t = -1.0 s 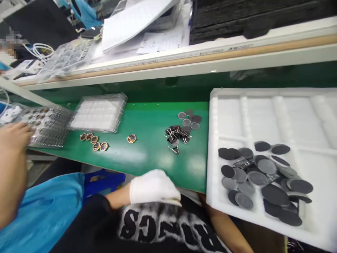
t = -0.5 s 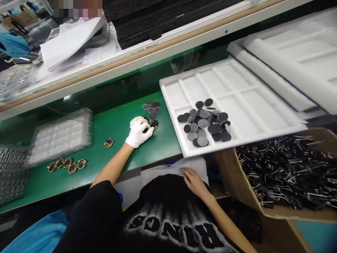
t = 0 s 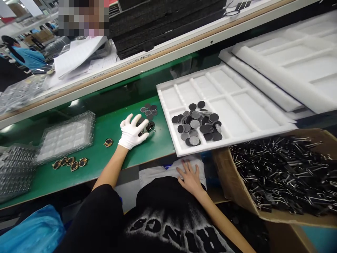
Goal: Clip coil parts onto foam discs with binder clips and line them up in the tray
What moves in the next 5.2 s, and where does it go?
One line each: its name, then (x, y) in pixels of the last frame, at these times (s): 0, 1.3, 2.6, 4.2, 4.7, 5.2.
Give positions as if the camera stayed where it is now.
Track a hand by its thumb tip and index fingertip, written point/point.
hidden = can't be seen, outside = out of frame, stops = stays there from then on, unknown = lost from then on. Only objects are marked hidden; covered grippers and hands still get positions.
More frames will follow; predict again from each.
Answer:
first handful of black binder clips: hidden hidden hidden (313, 155) outside (139, 105)
left hand: (148, 133)/(148, 123) (204, 186)/(228, 184) (269, 149)/(260, 149) unknown
right hand: (179, 175)/(176, 169) (310, 173)/(292, 169) (280, 153)/(286, 158) (315, 145)/(327, 141) outside (135, 99)/(139, 92)

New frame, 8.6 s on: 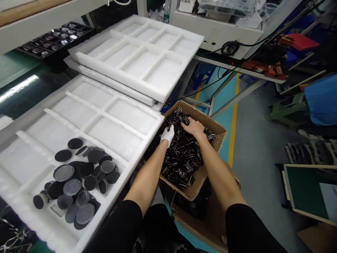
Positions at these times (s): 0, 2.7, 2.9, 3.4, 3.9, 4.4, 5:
second handful of black binder clips: (178, 128) (96, 126) hidden outside outside hidden hidden
left hand: (172, 124)/(167, 126) (20, 105)/(78, 98) unknown
right hand: (180, 123)/(187, 119) (13, 181)/(34, 109) unknown

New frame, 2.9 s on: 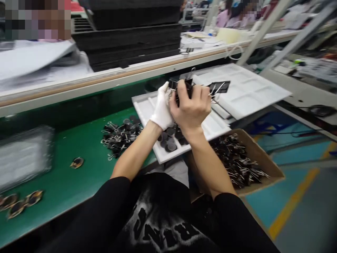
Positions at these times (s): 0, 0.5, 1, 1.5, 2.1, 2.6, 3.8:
second handful of black binder clips: (187, 90) (118, 129) (122, 131) hidden hidden hidden hidden
left hand: (167, 83)/(181, 88) (110, 117)/(112, 121) (113, 128)/(118, 131) (108, 126)/(114, 125) (109, 124)/(116, 121) (111, 127)/(119, 124) (126, 109)/(122, 110)
right hand: (174, 96)/(178, 82) (117, 124)/(120, 118) (125, 130)/(126, 122) (133, 157)/(130, 151) (130, 161)/(126, 151) (130, 161)/(127, 152) (130, 163)/(126, 154)

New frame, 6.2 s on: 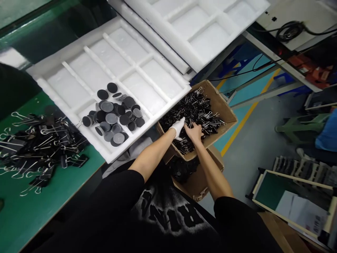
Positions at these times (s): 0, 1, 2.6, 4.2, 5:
third handful of black binder clips: (186, 126) (48, 88) hidden hidden hidden
left hand: (186, 115)/(182, 120) outside/(28, 78) outside outside (41, 202)/outside

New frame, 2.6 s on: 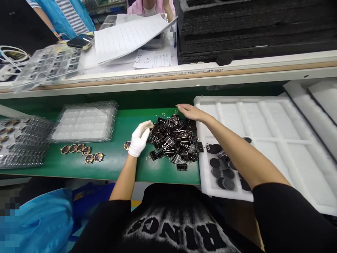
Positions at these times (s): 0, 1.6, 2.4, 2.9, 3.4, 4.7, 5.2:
bunch of copper coil rings: (83, 153) (107, 156) (125, 152) (131, 149) stops
copper coil ring: hidden hidden (85, 156) hidden hidden hidden (206, 157)
dark gray foam disc: hidden hidden hidden hidden hidden (222, 158) (215, 158)
black binder clip: hidden hidden (185, 119) (198, 117) hidden hidden hidden
left hand: (149, 130)/(151, 122) (96, 147)/(96, 145) (142, 159)/(130, 144) (91, 143)/(86, 141) (129, 142)/(130, 137) unknown
right hand: (178, 107)/(176, 107) (183, 122)/(180, 121) (185, 119)/(184, 121) (202, 116)/(200, 116) unknown

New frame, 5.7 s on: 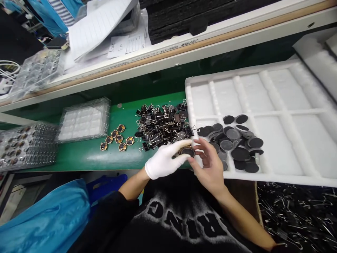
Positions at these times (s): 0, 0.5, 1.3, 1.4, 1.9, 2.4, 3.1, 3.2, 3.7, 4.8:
copper coil ring: (186, 152) (188, 144) (188, 147) (189, 147) (188, 147) (187, 158) (189, 135) (187, 136) (194, 136) (186, 155)
dark gray foam disc: (188, 152) (188, 143) (187, 146) (188, 146) (188, 147) (189, 160) (192, 135) (190, 136) (197, 136) (188, 156)
black binder clip: hidden hidden hidden hidden (180, 139) (180, 151) (182, 142) (182, 142) (192, 145) (181, 146)
black binder clip: hidden hidden hidden hidden hidden hidden hidden hidden (180, 138) (176, 150)
left hand: (188, 155)/(192, 140) (161, 119)/(161, 114) (153, 107)/(155, 113) (151, 106)/(153, 111) (172, 138)/(166, 138) (181, 161)/(162, 153) (180, 151)/(165, 154) (180, 151)/(166, 154) (176, 142)/(166, 141) (178, 159)/(159, 152)
right hand: (188, 157)/(194, 141) (190, 142)/(186, 142) (188, 145)/(185, 143) (188, 146)/(184, 143) (188, 146)/(184, 140) (187, 160)/(183, 157) (193, 133)/(191, 133) (192, 134)/(190, 134) (196, 133)/(192, 134) (184, 157)/(180, 152)

